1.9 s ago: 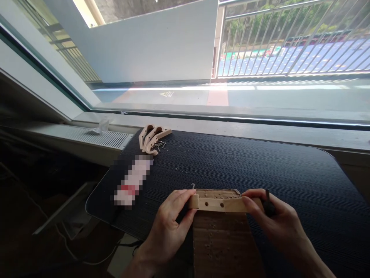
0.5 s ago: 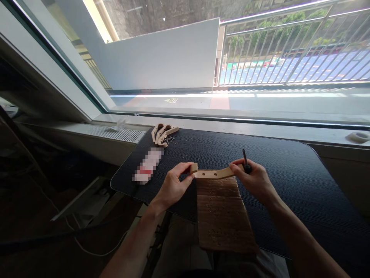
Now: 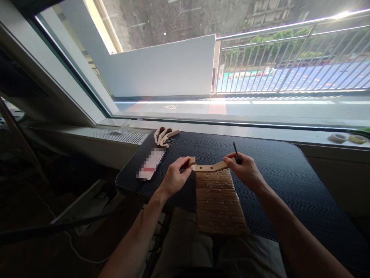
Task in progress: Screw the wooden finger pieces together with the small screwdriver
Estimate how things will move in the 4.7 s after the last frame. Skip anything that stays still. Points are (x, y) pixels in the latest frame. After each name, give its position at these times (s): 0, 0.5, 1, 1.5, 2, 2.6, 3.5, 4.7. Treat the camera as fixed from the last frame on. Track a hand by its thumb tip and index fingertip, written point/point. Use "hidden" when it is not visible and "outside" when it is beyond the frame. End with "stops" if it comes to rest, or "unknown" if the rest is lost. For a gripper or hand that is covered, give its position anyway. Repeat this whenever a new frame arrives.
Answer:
small black screwdriver: (237, 154) (236, 158) stops
left hand: (193, 167)/(195, 159) (193, 171)/(195, 163) (194, 172)/(196, 165) (193, 173)/(195, 165) (194, 173)/(197, 165) (194, 173)/(195, 162) (184, 161)/(184, 148) (197, 173)/(194, 176)
right hand: (225, 159)/(226, 162) (225, 161)/(225, 165) (225, 165)/(226, 168) stops

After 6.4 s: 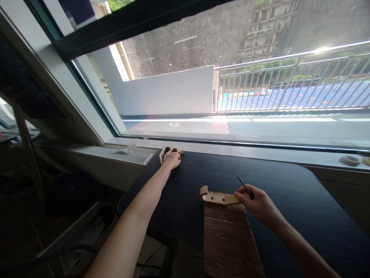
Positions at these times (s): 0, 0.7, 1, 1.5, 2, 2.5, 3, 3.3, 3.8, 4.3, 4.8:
curved wooden piece with two holes: (221, 198) (228, 200) (230, 200) (233, 200) (232, 201) (230, 199) (231, 199) (234, 204) stops
small black screwdriver: (247, 189) (247, 190) (247, 189) (247, 190) (248, 189) (244, 181) (243, 179) (250, 191) (246, 189) (245, 187) (252, 202)
left hand: (183, 158)/(182, 156) (226, 196)/(228, 198) (226, 198)/(229, 199) (228, 199)/(232, 202) (228, 200)/(232, 201) (226, 198)/(228, 200) (229, 198)/(229, 201) (231, 201)/(231, 204) (230, 201)/(232, 203) (231, 201)/(231, 203) (229, 199)/(232, 200)
right hand: (236, 193)/(239, 196) (238, 193)/(240, 196) (238, 194)/(241, 198) (239, 194)/(242, 198) (239, 194)/(241, 197) (238, 190)/(239, 192) (239, 190)/(240, 191) (243, 197)/(244, 199) (240, 196)/(243, 199) (244, 192)/(244, 191) (257, 206)/(247, 201)

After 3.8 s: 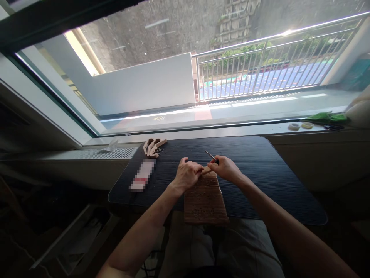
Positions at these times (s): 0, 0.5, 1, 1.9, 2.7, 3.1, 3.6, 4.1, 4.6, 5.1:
small black screwdriver: (214, 158) (212, 157) (215, 165) (203, 163) (195, 164) (194, 165) (194, 163) stops
left hand: (202, 170)/(204, 171) (202, 170)/(203, 171) (201, 168)/(204, 169) (200, 169)/(203, 168) (196, 169)/(198, 171) stops
right hand: (209, 164)/(212, 167) (210, 160)/(212, 160) (217, 167)/(212, 166) (207, 164)/(203, 167) (201, 163)/(200, 166) (200, 164)/(198, 167) (196, 164)/(197, 164) (200, 163)/(196, 160) (195, 160)/(195, 160) (196, 158)/(195, 160)

